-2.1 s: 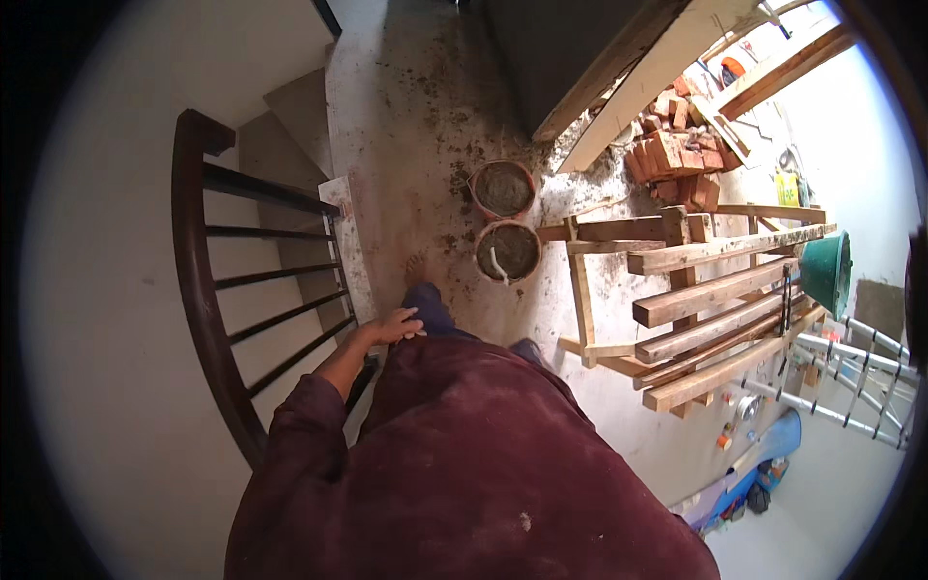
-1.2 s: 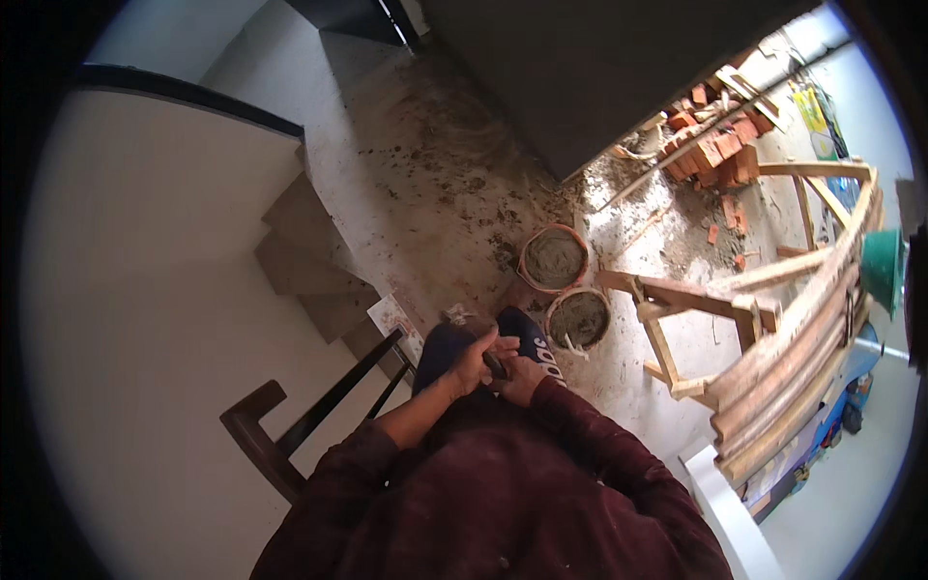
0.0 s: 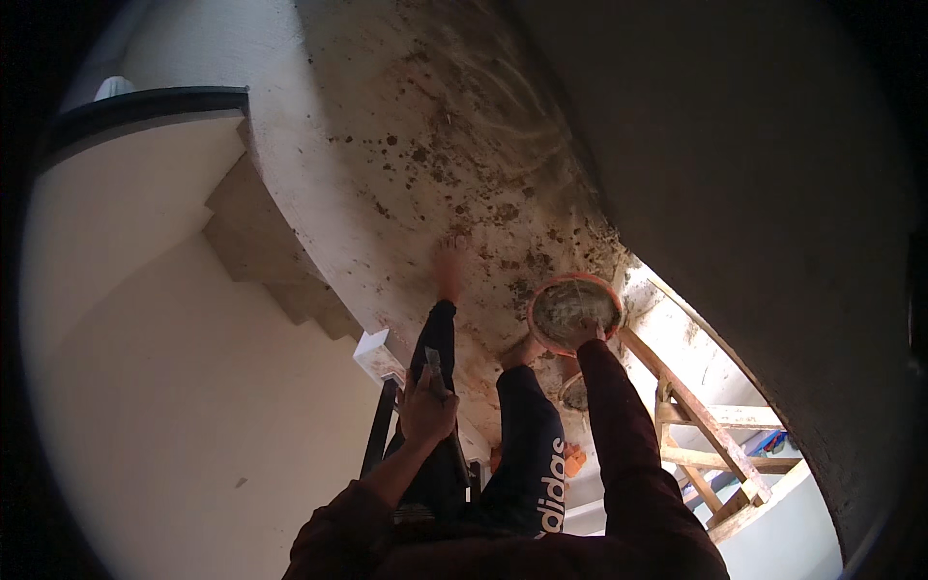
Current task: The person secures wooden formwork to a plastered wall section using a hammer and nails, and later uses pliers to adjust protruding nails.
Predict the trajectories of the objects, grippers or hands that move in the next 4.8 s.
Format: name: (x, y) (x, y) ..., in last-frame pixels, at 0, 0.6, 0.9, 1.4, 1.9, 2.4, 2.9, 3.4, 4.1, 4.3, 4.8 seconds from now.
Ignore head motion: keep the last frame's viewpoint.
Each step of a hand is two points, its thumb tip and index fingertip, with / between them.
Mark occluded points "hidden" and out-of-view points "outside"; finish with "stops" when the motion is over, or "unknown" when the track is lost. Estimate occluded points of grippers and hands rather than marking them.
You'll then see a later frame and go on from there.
hatchet hammer with dark handle: (438, 383) (432, 404) (425, 394) (512, 459) (459, 470) (576, 414) (626, 349) (591, 313) (556, 276) (556, 276) (537, 267)
orange bucket of mortar: (574, 313) (464, 139) (493, 118) stops
long plywood formwork board: (830, 422) (830, 422) (830, 422) (830, 422) (830, 422) (830, 422) (771, 323) (790, 335) (743, 335) stops
left hand: (460, 395)/(444, 368) (439, 391)/(421, 369) (437, 378)/(420, 355) (587, 444)/(575, 436) (461, 477)/(465, 461) (555, 432)/(537, 433) (616, 360)/(615, 358) (588, 325)/(586, 316) (581, 273)/(573, 277) (579, 262)/(570, 271) (567, 257)/(554, 263)
right hand: (585, 323)/(592, 321) (436, 173)/(443, 163) (431, 213)/(436, 200) (522, 485)/(521, 474) (468, 510)/(452, 488) (628, 333)/(623, 321) (727, 290)/(725, 271) (714, 269)/(718, 256) (665, 307)/(657, 308) (629, 289)/(630, 292) (635, 240)/(666, 243)

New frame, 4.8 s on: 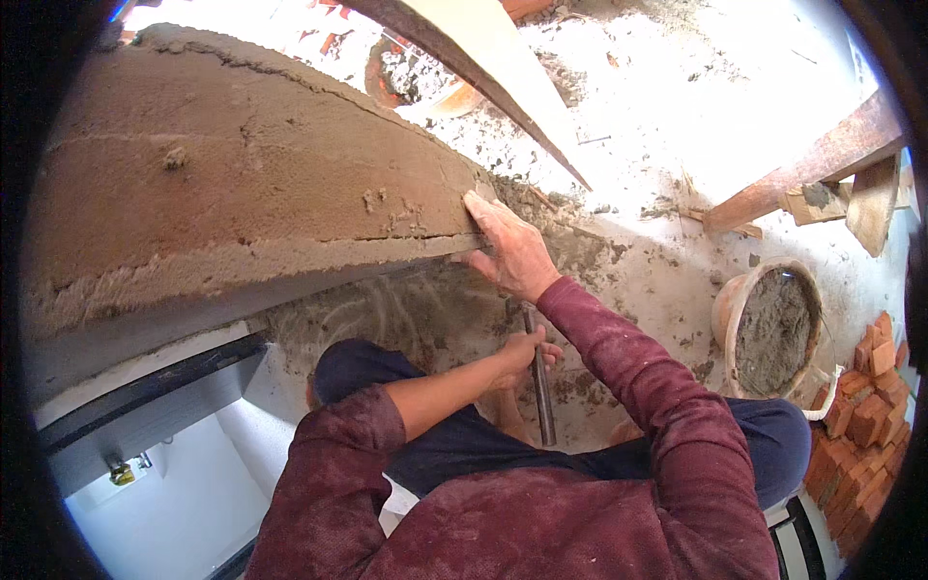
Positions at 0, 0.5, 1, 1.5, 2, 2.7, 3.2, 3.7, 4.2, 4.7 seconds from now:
hatchet hammer with dark handle: (538, 374) (540, 376) (538, 363) (544, 376) (543, 373) (542, 375) (556, 352) (580, 336) (580, 336) (578, 345)
long plywood formwork board: (471, 51) (471, 51) (471, 51) (244, 109) (240, 170) (258, 166) (275, 157) (260, 147) (226, 125) (383, 143)
left hand: (540, 325)/(550, 341) (546, 334)/(551, 345) (565, 333)/(558, 338) (578, 357)/(565, 360) (575, 351)/(566, 355) (572, 352)/(565, 351) (575, 343)/(561, 334) (566, 363)/(566, 346) (468, 240)/(463, 222) (479, 246)/(470, 241)
right hand: (465, 258)/(470, 196) (464, 254)/(469, 196) (632, 182)/(628, 185) (523, 152)/(518, 131) (495, 200)/(495, 174) (482, 203)/(497, 204) (477, 199)/(470, 167) (478, 198)/(469, 165) (522, 184)/(523, 167) (582, 302)/(614, 284)

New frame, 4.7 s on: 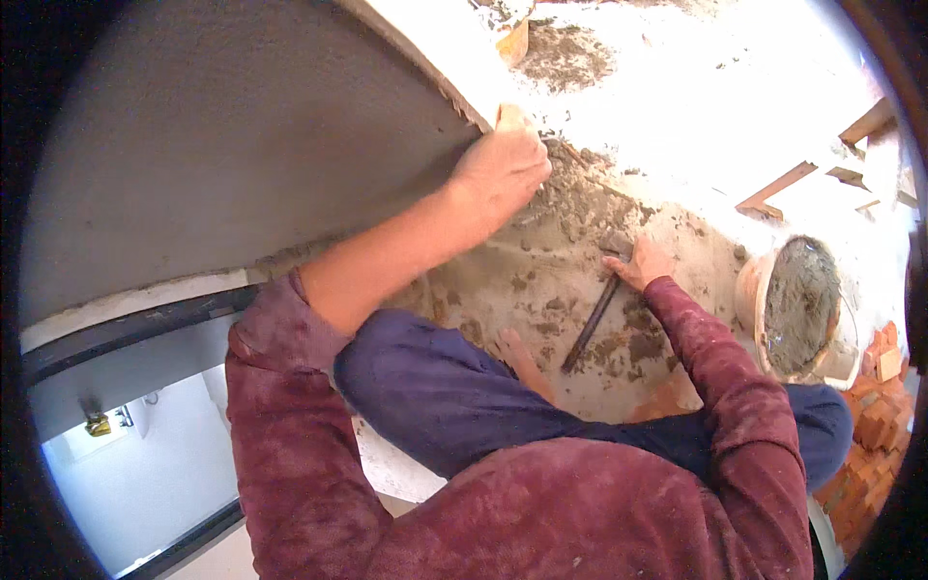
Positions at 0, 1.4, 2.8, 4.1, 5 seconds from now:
hatchet hammer with dark handle: (599, 307) (584, 183) (524, 240) (550, 234) (584, 211)
long plywood formwork board: (435, 43) (383, 54) (277, 43) (264, 37) (282, 40)
left hand: (515, 168)/(505, 164) (491, 149)/(494, 137) (530, 112)/(529, 113) (502, 132)/(493, 102) (511, 126)/(503, 116)
right hand: (605, 262)/(637, 249) (570, 195)/(569, 185) (527, 189)/(512, 204) (549, 182)/(536, 192) (578, 174)/(567, 180)

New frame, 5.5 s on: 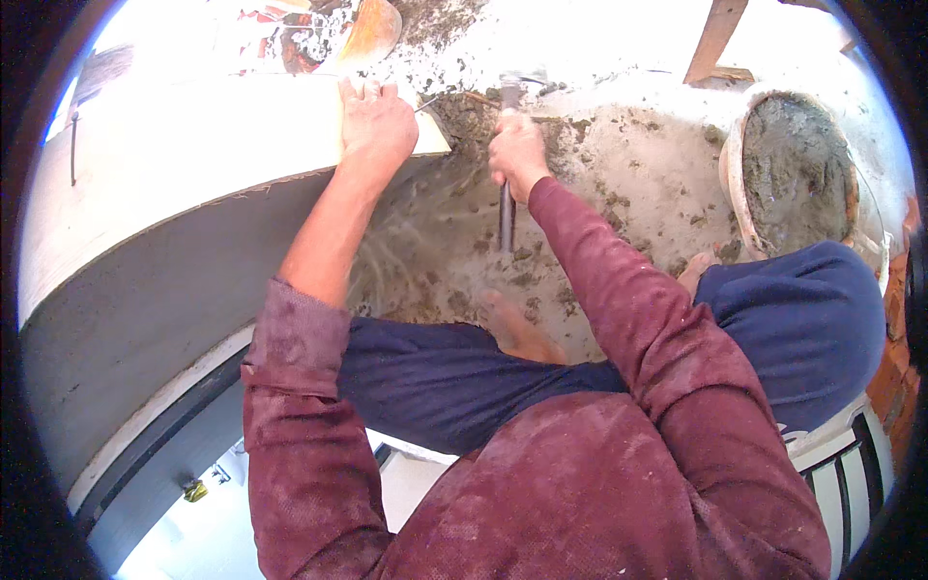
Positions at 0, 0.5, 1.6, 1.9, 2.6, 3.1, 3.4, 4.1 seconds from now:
hatchet hammer with dark handle: (510, 159) (488, 181) (499, 158) (497, 161) (494, 157) (473, 173) (476, 166) outside
left hand: (394, 118)/(387, 110) (390, 120)/(384, 114) (394, 121)/(388, 110) (387, 112)/(382, 95) (371, 81)/(372, 67) (371, 89)/(368, 74) (375, 80)/(372, 63) (114, 253)/(45, 380)
right hand: (497, 124)/(488, 134) (473, 142)/(471, 154) (472, 138)/(473, 148) (481, 129)/(480, 140) (480, 125)/(469, 138) (441, 154)/(449, 163) (449, 148)/(454, 164) outside

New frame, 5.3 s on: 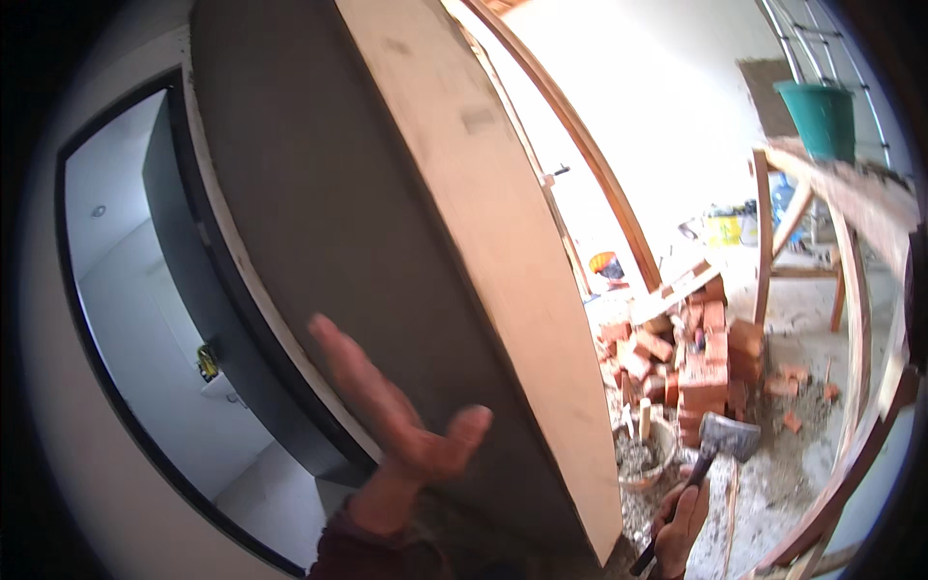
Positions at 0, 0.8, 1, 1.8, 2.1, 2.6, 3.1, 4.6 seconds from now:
hatchet hammer with dark handle: (696, 476) (698, 150) (670, 74) outside outside outside outside outside
long plywood formwork board: (500, 217) outside outside outside outside stops
left hand: (486, 418)/(343, 339) outside outside outside unknown
right hand: (691, 484)/(683, 470) (720, 200)/(721, 186) (656, 105)/(653, 100) outside outside outside outside outside

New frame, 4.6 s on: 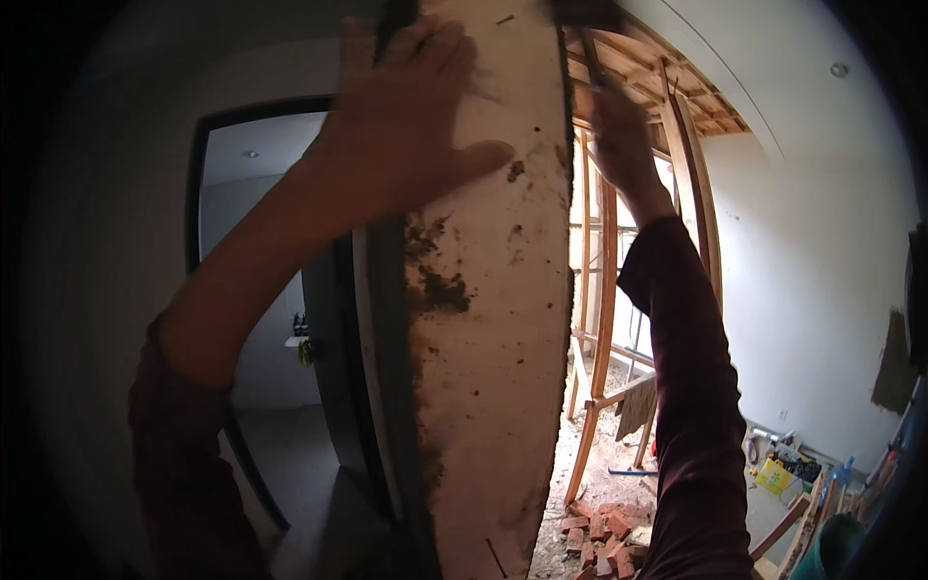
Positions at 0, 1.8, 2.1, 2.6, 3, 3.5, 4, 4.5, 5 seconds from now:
hatchet hammer with dark handle: (594, 61) (642, 448) (602, 558) outside outside (647, 269) (631, 84) (594, 60) (597, 62)
long plywood formwork board: (493, 275) (412, 460) (448, 495) (429, 530) (368, 418) (439, 265) (476, 250) (472, 255) (485, 267)
left hand: (484, 139)/(466, 45) (386, 321)/(248, 162) (452, 569)/(366, 509) (437, 532)/(335, 501) (435, 561)/(369, 521) (452, 514)/(364, 466) (485, 506)/(408, 461) (480, 518)/(391, 464) (489, 519)/(409, 469)
right hand: (597, 90)/(594, 98) (643, 468)/(626, 469) (599, 566)/(588, 571) outside outside (627, 317)/(627, 303) (616, 129)/(614, 125) (607, 91)/(605, 107) (600, 103)/(599, 104)

